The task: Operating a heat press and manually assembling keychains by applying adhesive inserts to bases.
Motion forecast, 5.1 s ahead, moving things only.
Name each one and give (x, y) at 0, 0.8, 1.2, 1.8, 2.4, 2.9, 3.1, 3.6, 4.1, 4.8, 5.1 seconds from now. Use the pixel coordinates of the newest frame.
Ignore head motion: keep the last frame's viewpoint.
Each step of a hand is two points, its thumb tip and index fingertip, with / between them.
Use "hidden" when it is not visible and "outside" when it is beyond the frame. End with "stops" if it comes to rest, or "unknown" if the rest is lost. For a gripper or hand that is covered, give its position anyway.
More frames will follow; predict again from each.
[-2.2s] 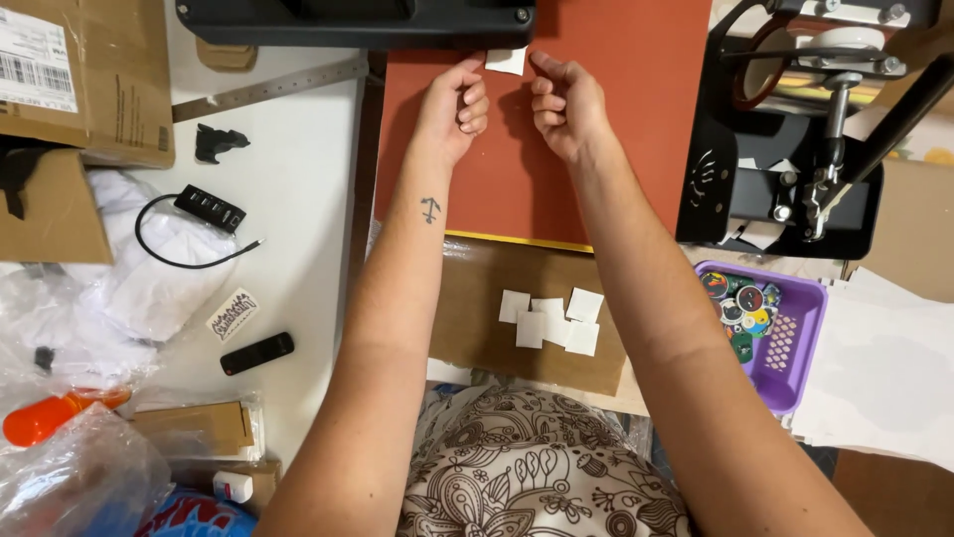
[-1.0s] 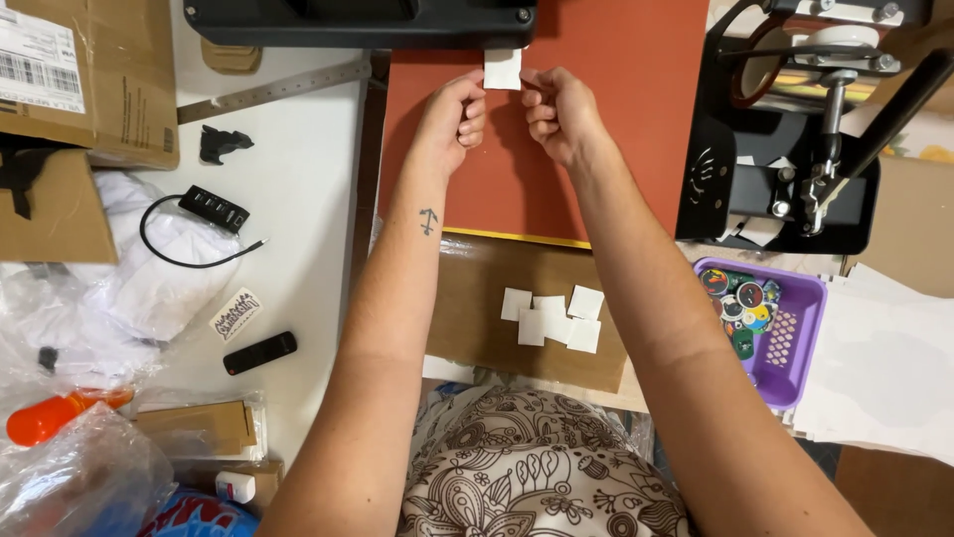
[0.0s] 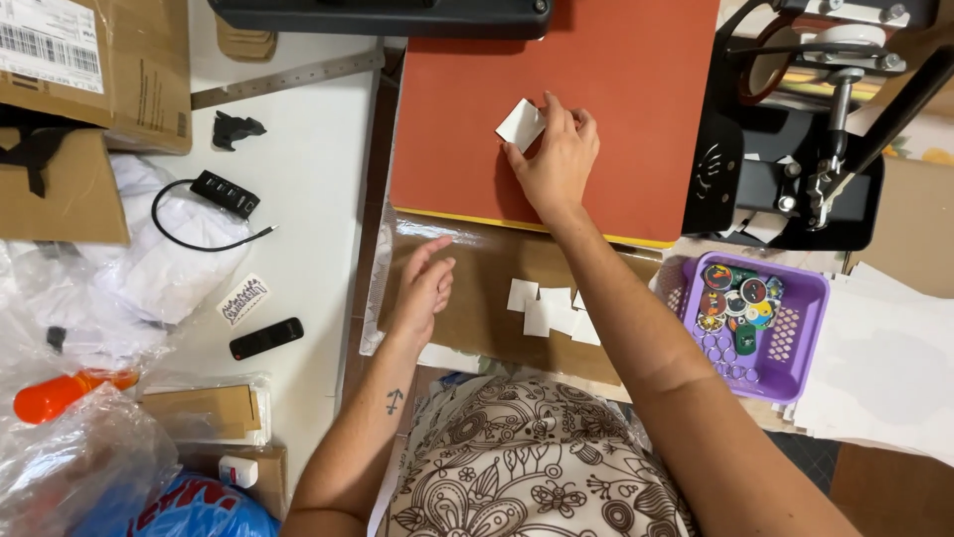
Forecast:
white square paper packet: (520, 124) (548, 285) hidden hidden (545, 289) stops
left hand: (449, 258)/(449, 237) (489, 291)/(497, 276) (554, 275)/(613, 280) (676, 239)/(760, 237) (806, 352)/(836, 357) (619, 128)/(607, 82) outside outside outside outside outside
right hand: (510, 149)/(547, 93) (537, 317)/(542, 290) (549, 370)/(575, 274) (714, 298)/(749, 240) (755, 422)/(788, 372) (785, 334)/(797, 316) (780, 337)/(788, 323) (791, 344)/(798, 329) stops

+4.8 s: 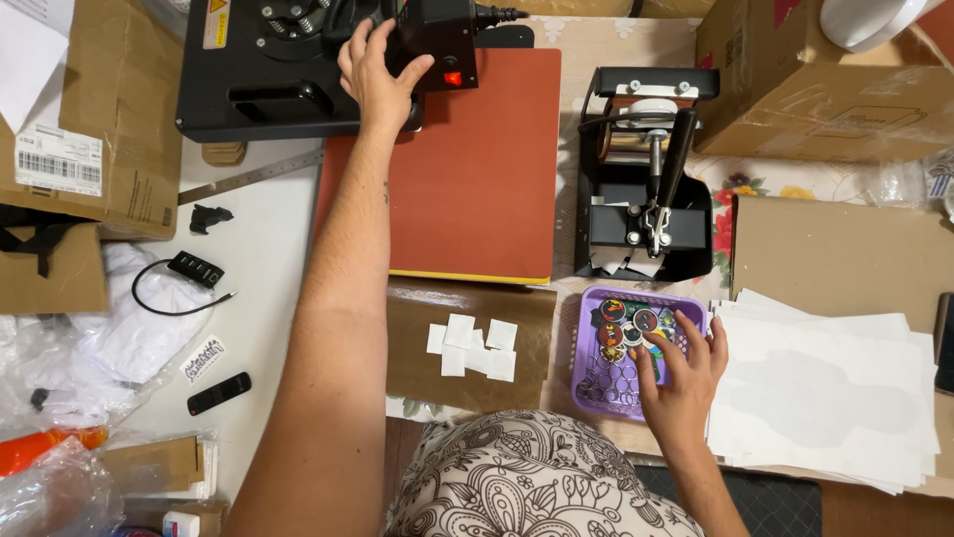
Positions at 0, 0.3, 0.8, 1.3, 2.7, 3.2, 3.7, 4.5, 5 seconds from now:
white paper sheet with gray silhouette: (824, 397) (824, 397) (824, 397) (824, 397) (812, 391) (834, 401) (827, 377) (817, 377) (817, 377)
left hand: (429, 58)/(394, 25) (429, 58)/(393, 24) (423, 60)/(373, 25) (491, 277)/(490, 275) (571, 439)/(590, 430) (545, 385)/(553, 385) (555, 393)/(568, 394) (436, 358)/(439, 350) (464, 350)/(470, 314)
right hand: (644, 349)/(647, 336) (643, 347)/(648, 336) (701, 362)/(707, 354) (818, 437)/(824, 442) (807, 430)/(857, 498) (825, 454)/(833, 468) (844, 446)/(851, 450) (607, 345)/(603, 340) (544, 361)/(543, 358)

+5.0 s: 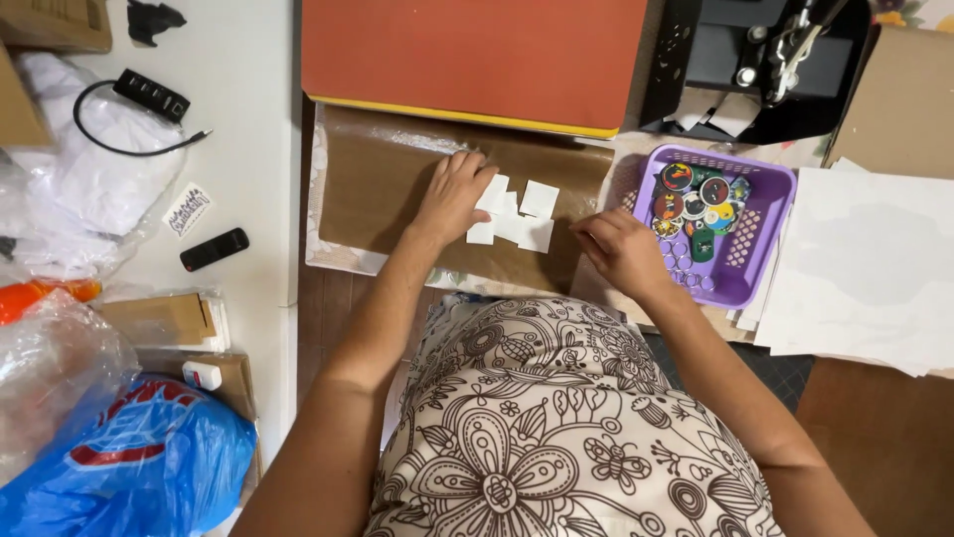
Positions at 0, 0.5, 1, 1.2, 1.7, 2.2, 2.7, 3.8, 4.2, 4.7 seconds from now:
white square paper packet: (538, 198) (538, 198) (537, 200) (537, 199) (535, 201) (569, 219) (606, 238) (621, 272) (649, 255) (679, 252)
left hand: (484, 217)/(494, 175) (485, 220)/(493, 178) (487, 224)/(490, 207) (475, 221)/(477, 206) (470, 209)/(471, 197) (557, 225)/(552, 215) (578, 237)/(566, 243) (592, 275)/(605, 267) (544, 377)/(563, 392) (629, 384)/(641, 299)
right hand: (579, 236)/(579, 232) (602, 254)/(600, 250) (543, 224)/(554, 193) (542, 217)/(556, 187) (543, 206)/(551, 194) (581, 216)/(588, 190) (608, 266)/(611, 256) (629, 277)/(657, 218) (645, 270)/(716, 205) (679, 267)/(759, 216)

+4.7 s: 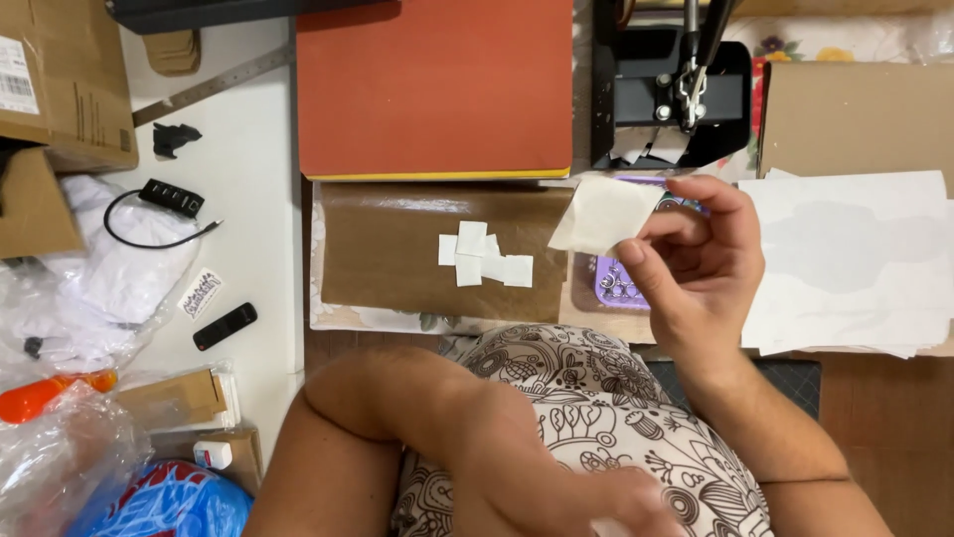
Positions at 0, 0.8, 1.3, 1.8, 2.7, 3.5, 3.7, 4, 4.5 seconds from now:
white square paper packet: (604, 213) (571, 220) (567, 210) (568, 202) (563, 195) (568, 193) (561, 195) (545, 188) (546, 198)
left hand: (588, 326)/(584, 256) (532, 212)/(561, 196) (553, 220)/(567, 181) (555, 216)/(566, 178) (548, 203)/(559, 167) (550, 211)/(565, 172) (541, 207)/(554, 171) (524, 189)/(538, 166) (536, 199)/(547, 170)
right hand: (624, 244)/(677, 192) (590, 240)/(597, 241) (595, 234)/(599, 236) (602, 217)/(594, 221) (593, 206)/(592, 212) (589, 204)/(594, 200) (590, 207)/(594, 200) (591, 222)/(599, 219) (572, 226)/(583, 216)

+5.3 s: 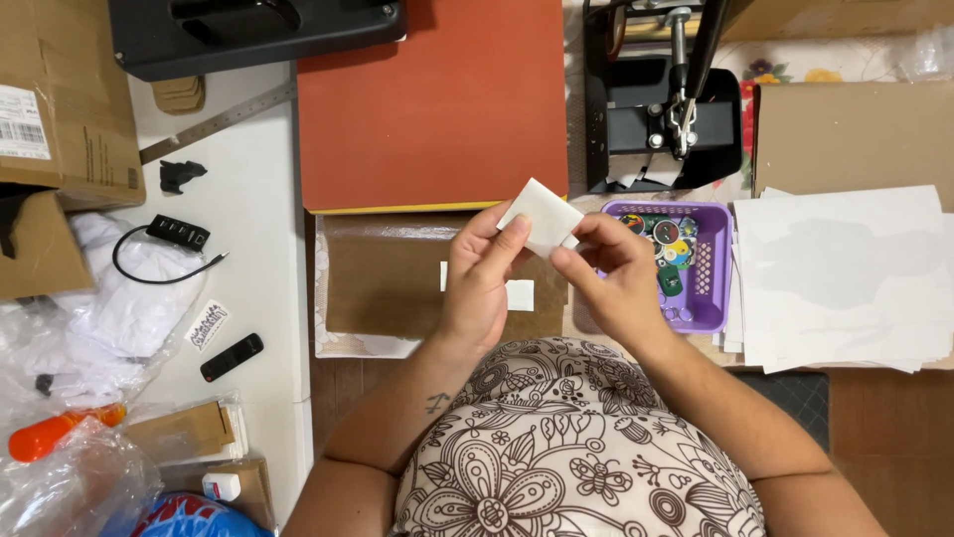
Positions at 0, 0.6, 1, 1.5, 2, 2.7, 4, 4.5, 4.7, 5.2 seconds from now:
white square paper packet: (540, 218) (609, 250) (619, 249) hidden hidden (592, 244) (668, 166) hidden hidden hidden
left hand: (523, 219)/(533, 198) (602, 273)/(626, 224) (616, 268)/(636, 229) (667, 236)/(670, 230) (682, 231)/(686, 223) (588, 260)/(601, 224) (518, 281)/(510, 252) (513, 315)/(511, 278) (515, 310)/(513, 279) (537, 304)/(541, 272)
right hand: (553, 254)/(562, 234) (617, 255)/(614, 255) (662, 241)/(644, 243) (672, 238)/(631, 240) (684, 239)/(638, 237) (766, 238)/(704, 209) (677, 169)/(672, 173) (624, 231)/(619, 229) (610, 242)/(603, 238) (572, 280)/(571, 267)

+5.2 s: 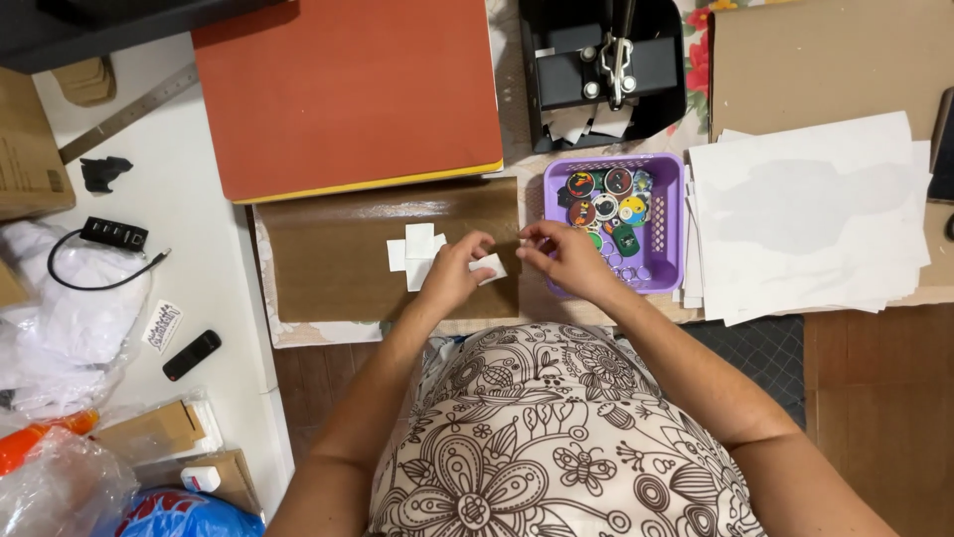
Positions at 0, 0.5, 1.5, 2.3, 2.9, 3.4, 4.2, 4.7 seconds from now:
white square paper packet: (487, 268) (514, 235) (528, 245) (537, 245) (543, 222) (535, 225) stops
left hand: (493, 277)/(494, 242) (526, 240)/(510, 160) (548, 288)/(549, 211) (553, 289)/(563, 207) (545, 229)/(552, 207) (551, 227)/(550, 226) (558, 238)/(565, 232) (555, 236)/(562, 230)
right hand: (523, 251)/(521, 237) (536, 234)/(538, 226) (567, 253)/(568, 244) (567, 245)/(564, 249) (565, 245)/(586, 214) (577, 223)/(570, 212) (577, 225)/(574, 221) (577, 223)/(572, 219)

